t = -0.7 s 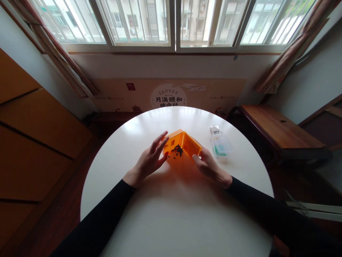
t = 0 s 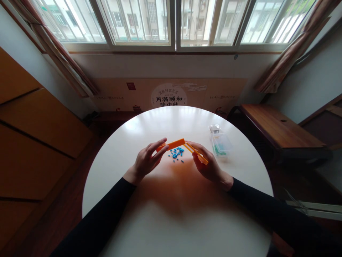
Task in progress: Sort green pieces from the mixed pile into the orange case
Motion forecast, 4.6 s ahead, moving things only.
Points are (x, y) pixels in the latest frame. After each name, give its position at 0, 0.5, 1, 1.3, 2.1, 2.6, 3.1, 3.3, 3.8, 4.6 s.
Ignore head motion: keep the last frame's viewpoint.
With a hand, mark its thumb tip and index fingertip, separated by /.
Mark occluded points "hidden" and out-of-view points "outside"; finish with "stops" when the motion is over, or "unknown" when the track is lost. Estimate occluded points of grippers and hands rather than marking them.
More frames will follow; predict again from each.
orange plastic case: (179, 146) (167, 139) (167, 138) (158, 135) stops
clear box for yellow pieces: (221, 143) (221, 143) (221, 143) (221, 143) (226, 143) (188, 146) (180, 150) stops
left hand: (161, 151)/(170, 148) (165, 141)/(158, 134) (164, 138)/(163, 137) (151, 133)/(148, 137) (156, 139)/(147, 132) (179, 156)/(176, 141) (177, 153)/(175, 144) (177, 154)/(176, 144) (173, 159)/(172, 142) (174, 161)/(175, 142)
right hand: (195, 155)/(188, 145) (174, 151)/(175, 130) (165, 152)/(167, 130) (179, 154)/(179, 134) (222, 146)/(227, 136) (194, 153)/(190, 141) (181, 153)/(175, 145) (182, 152)/(177, 146) (187, 146)/(181, 145) (190, 154)/(178, 142)

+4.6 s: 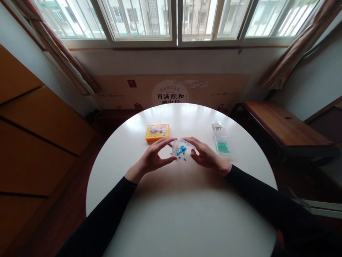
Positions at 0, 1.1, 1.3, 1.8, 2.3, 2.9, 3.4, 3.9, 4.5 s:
clear box for yellow pieces: (181, 148) (182, 141) (183, 142) (182, 128) stops
left hand: (176, 159)/(177, 140) (173, 154)/(174, 136) (171, 148)/(172, 135) (172, 143)/(170, 133) (157, 141)/(145, 124) (156, 141)/(147, 123) (155, 142)/(148, 127) (154, 142)/(145, 124) (154, 142)/(150, 127)
right hand: (192, 151)/(180, 139) (193, 138)/(190, 136) (190, 135)/(186, 133) (183, 122)/(183, 122) (181, 123)/(181, 120) (174, 125)/(171, 118) (160, 141)/(158, 132) (161, 114)/(157, 112) (183, 120)/(177, 109)

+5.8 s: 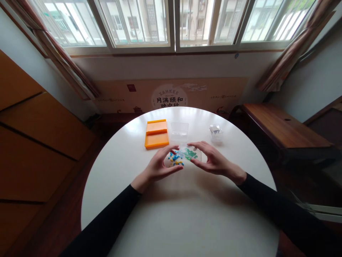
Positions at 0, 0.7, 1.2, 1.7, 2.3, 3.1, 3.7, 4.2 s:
clear box for green pieces: (190, 153) (180, 155) (180, 156) (180, 157) (179, 150) (180, 153) (179, 150) (185, 146)
bunch of green pieces: (190, 153) (181, 156) (180, 157) (181, 157) (175, 157) (178, 163) stops
left hand: (181, 167)/(179, 147) (179, 163)/(178, 153) (179, 163)/(179, 154) (179, 164)/(178, 154) (171, 158)/(169, 142) (176, 166)/(177, 147) (173, 161)/(170, 141) (176, 160)/(176, 144)
right hand: (193, 160)/(188, 146) (182, 161)/(176, 151) (182, 161)/(177, 153) (184, 158)/(178, 153) (188, 153)/(185, 152) (189, 151)/(188, 150) (189, 151)/(188, 147) (195, 137)/(195, 141)

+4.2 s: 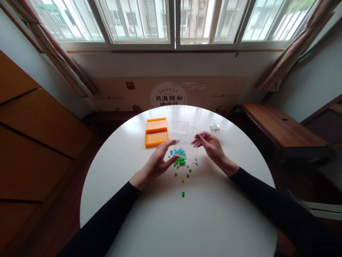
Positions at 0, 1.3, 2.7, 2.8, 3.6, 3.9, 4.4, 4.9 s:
clear box for green pieces: (186, 143) (195, 131) stops
small clear box for brown pieces: (215, 128) hidden (216, 128) (216, 128) (197, 146) (182, 152) stops
bunch of brown pieces: hidden hidden hidden hidden (196, 146) (193, 148) (187, 151) (181, 153)
left hand: (178, 158)/(177, 142) (175, 148)/(176, 138) (163, 142)/(165, 141) (163, 142)/(164, 137) (176, 155)/(174, 143) (180, 161)/(178, 152) (179, 159)/(177, 156) (178, 160)/(178, 149)
right hand: (197, 135)/(196, 140) (201, 125)/(201, 124) (209, 135)/(218, 122) (212, 135)/(218, 123) (198, 150)/(196, 139) (183, 159)/(181, 150) (181, 160)/(176, 152) (187, 148)/(183, 144)

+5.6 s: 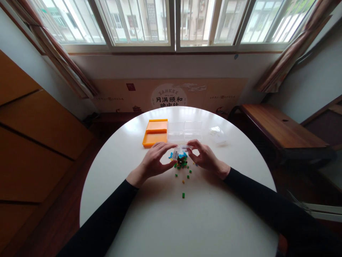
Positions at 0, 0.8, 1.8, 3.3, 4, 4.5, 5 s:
orange plastic case: (156, 133) (156, 133) (156, 133) (156, 133) (156, 133) (154, 130) (147, 132)
clear box for yellow pieces: (176, 131) (176, 131) (176, 131) (176, 131) (176, 131) (176, 131) (168, 132)
clear box for green pieces: (192, 131) (192, 131) (192, 131) (192, 131) (192, 131) (192, 131) (184, 131)
small clear box for brown pieces: (180, 152) (182, 153) (180, 151) (189, 143) (214, 131) (206, 131) (199, 132)
left hand: (175, 160)/(178, 146) (175, 161)/(182, 148) (177, 157)/(176, 145) (184, 154)/(179, 143) (168, 144)/(168, 139) (165, 143)/(169, 140) (159, 144)/(162, 140)
right hand: (189, 151)/(187, 147) (189, 150)/(188, 147) (198, 140)/(200, 134) (192, 158)/(194, 148) (218, 139)/(218, 134) (211, 140)/(210, 135) (204, 140)/(203, 134)

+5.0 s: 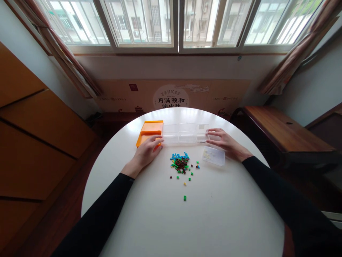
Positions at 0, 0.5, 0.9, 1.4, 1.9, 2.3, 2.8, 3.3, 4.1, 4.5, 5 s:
small clear box for brown pieces: (202, 133) (216, 133) stops
clear box for white pieces: (213, 156) (213, 156) (214, 157) (189, 155) (183, 155) (183, 155) (183, 155) (185, 155) (186, 154) (186, 154) (192, 151)
left hand: (162, 145)/(165, 142) (163, 144)/(165, 139) (172, 152)/(174, 148) (184, 164)/(181, 149) (184, 164)/(183, 151) (184, 163)/(184, 151) (184, 163)/(185, 152) (183, 165)/(183, 148) (182, 167)/(184, 148) (182, 166)/(185, 148) (180, 163)/(182, 147)
right hand: (207, 142)/(206, 135) (222, 139)/(221, 134) (213, 163)/(211, 147) (189, 163)/(186, 150) (186, 162)/(181, 151) (186, 161)/(181, 153) (186, 161)/(182, 155) (194, 151)/(189, 149) (193, 153)/(196, 151) (194, 151)/(195, 149) (200, 143)/(198, 143)

